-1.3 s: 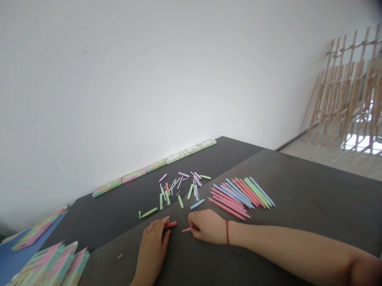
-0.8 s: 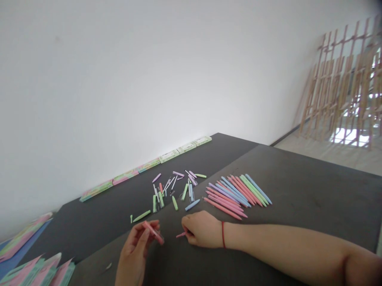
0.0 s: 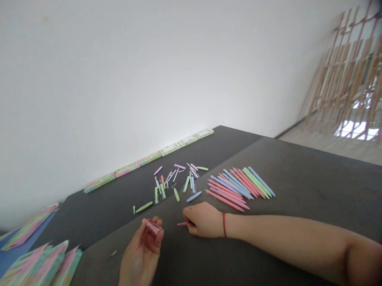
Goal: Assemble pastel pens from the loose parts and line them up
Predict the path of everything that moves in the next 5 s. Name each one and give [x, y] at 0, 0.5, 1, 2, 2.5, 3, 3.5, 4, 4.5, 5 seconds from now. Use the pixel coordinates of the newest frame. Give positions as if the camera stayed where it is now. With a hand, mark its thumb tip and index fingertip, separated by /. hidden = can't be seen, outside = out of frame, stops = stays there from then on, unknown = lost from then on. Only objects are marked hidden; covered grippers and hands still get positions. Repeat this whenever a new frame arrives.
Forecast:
pink pen barrel with clip: [152, 228] [132, 234] [125, 229] [171, 227] [171, 229] [176, 230] [171, 224] [165, 232] [164, 230] [163, 227]
small pink pen plunger: [183, 224] [185, 223] [186, 225] [179, 228] [179, 228] [179, 228] [179, 228] [179, 230] [180, 232] [179, 226]
left hand: [149, 228]/[148, 222] [132, 237]/[133, 221] [125, 234]/[125, 224] [171, 231]/[173, 228] [174, 230]/[176, 230] [179, 232]/[181, 225] [172, 227]/[175, 225] [181, 234]/[183, 233] [172, 226]/[174, 228] [166, 223]/[167, 228]
right hand: [189, 226]/[189, 222] [188, 225]/[189, 221] [188, 224]/[190, 221] [189, 186]/[189, 187] [173, 183]/[169, 182] [168, 190]/[168, 190] [190, 227]/[188, 225] [187, 234]/[184, 231] [184, 232]/[182, 223] [183, 230]/[186, 228]

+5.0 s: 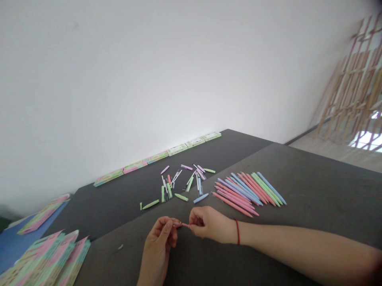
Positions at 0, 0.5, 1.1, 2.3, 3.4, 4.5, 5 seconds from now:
left hand: [173, 221]/[174, 226] [179, 225]/[176, 221] [174, 222]/[173, 216] [186, 231]/[187, 230] [177, 227]/[180, 226] [185, 234]/[188, 231] [176, 228]/[173, 217]
right hand: [189, 230]/[193, 229] [188, 232]/[190, 230] [190, 236]/[189, 233] [189, 223]/[188, 224] [190, 224]/[190, 224] [186, 227]/[187, 226] [189, 214]/[189, 218]

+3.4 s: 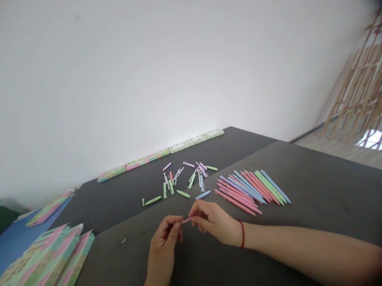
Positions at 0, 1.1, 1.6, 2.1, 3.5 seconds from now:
pink pen barrel with clip: [171, 226] [174, 228] [173, 223] [173, 218] [182, 228]
left hand: [179, 223]/[182, 222] [187, 230]/[189, 227] [177, 224]/[174, 213] [175, 221]/[176, 218] [187, 229]/[191, 236]
right hand: [192, 220]/[192, 221] [187, 223]/[189, 223] [190, 211]/[191, 215] [192, 211]/[191, 211] [192, 228]/[185, 224]

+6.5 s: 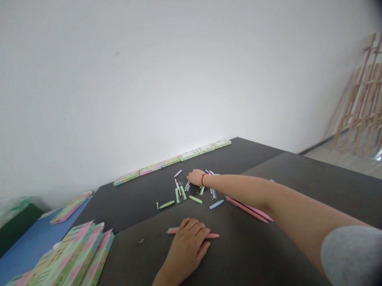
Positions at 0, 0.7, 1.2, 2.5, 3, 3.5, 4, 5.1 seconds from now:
pink tapered pen tip section: [209, 236] [209, 236] [209, 236] [209, 236] [209, 236] [209, 236] [209, 236] [198, 225]
white ink refill: hidden hidden [200, 225] [196, 220] [197, 223] [199, 224] [202, 227] [223, 229]
left hand: [208, 244]/[214, 236] [207, 240]/[212, 230] [201, 229]/[201, 228] [194, 224]/[198, 231] [197, 226]/[199, 235] [199, 227]/[202, 238] [203, 230]/[206, 239] [198, 228]/[201, 227]
right hand: [190, 185]/[188, 180] [187, 185]/[186, 181] [201, 221]/[200, 220] [207, 207]/[209, 209] [206, 206]/[209, 209] [205, 217]/[206, 215] [203, 224]/[202, 222] [206, 209]/[206, 214]

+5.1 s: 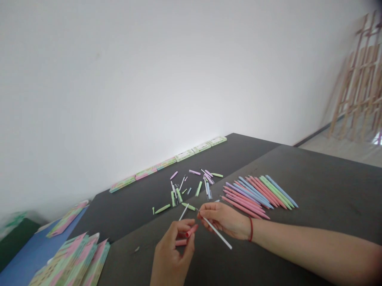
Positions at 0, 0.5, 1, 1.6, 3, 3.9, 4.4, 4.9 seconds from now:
pink pen barrel with clip: [180, 242] [180, 242] [180, 242] [180, 242] [180, 242] [180, 242] [183, 237] [179, 229]
pink tapered pen tip section: [191, 231] [190, 235] [200, 238] [202, 238] [207, 215] [206, 214] [208, 210] [208, 211]
white ink refill: [217, 233] [196, 228] [204, 236] [227, 238] [205, 233] [188, 222] [192, 218] [191, 220]
left hand: [192, 234]/[194, 233] [191, 238]/[192, 232] [199, 241]/[202, 239] [201, 241]/[205, 240] [203, 247]/[206, 255] [182, 226]/[178, 216] [180, 238]/[182, 238] [179, 231]/[181, 230]
right hand: [199, 214]/[201, 218] [203, 234]/[201, 232] [204, 242]/[210, 239] [209, 242]/[195, 221] [204, 218]/[201, 223] [201, 216]/[196, 217] [203, 210]/[198, 212] [202, 212]/[198, 214]

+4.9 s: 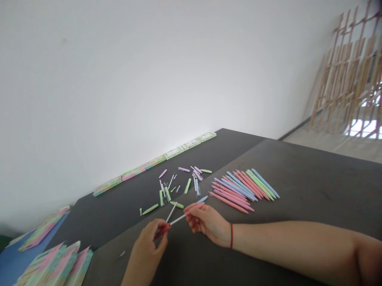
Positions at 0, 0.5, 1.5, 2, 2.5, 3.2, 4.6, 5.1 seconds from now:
pink pen barrel with clip: [162, 231] [170, 234] [171, 239] [168, 241] [168, 243] [173, 242] [179, 245] [176, 238]
pink tapered pen tip section: [195, 209] [190, 219] [199, 209] [198, 213] [198, 211] [191, 221] [193, 229] [191, 224]
white ink refill: [178, 219] [179, 228] [184, 225] [184, 225] [185, 225] hidden hidden hidden
left hand: [166, 232]/[168, 230] [177, 235]/[181, 234] [180, 233]/[181, 233] [180, 232]/[183, 229] [180, 233]/[183, 230] [184, 233]/[187, 232] [185, 238]/[186, 237] [180, 235]/[182, 236]
right hand: [189, 210]/[185, 213] [182, 224]/[178, 227] [184, 222]/[188, 220] [187, 220]/[181, 220] [191, 209]/[179, 213] [182, 228]/[188, 225] [188, 237]/[189, 232] [191, 234]/[189, 225]

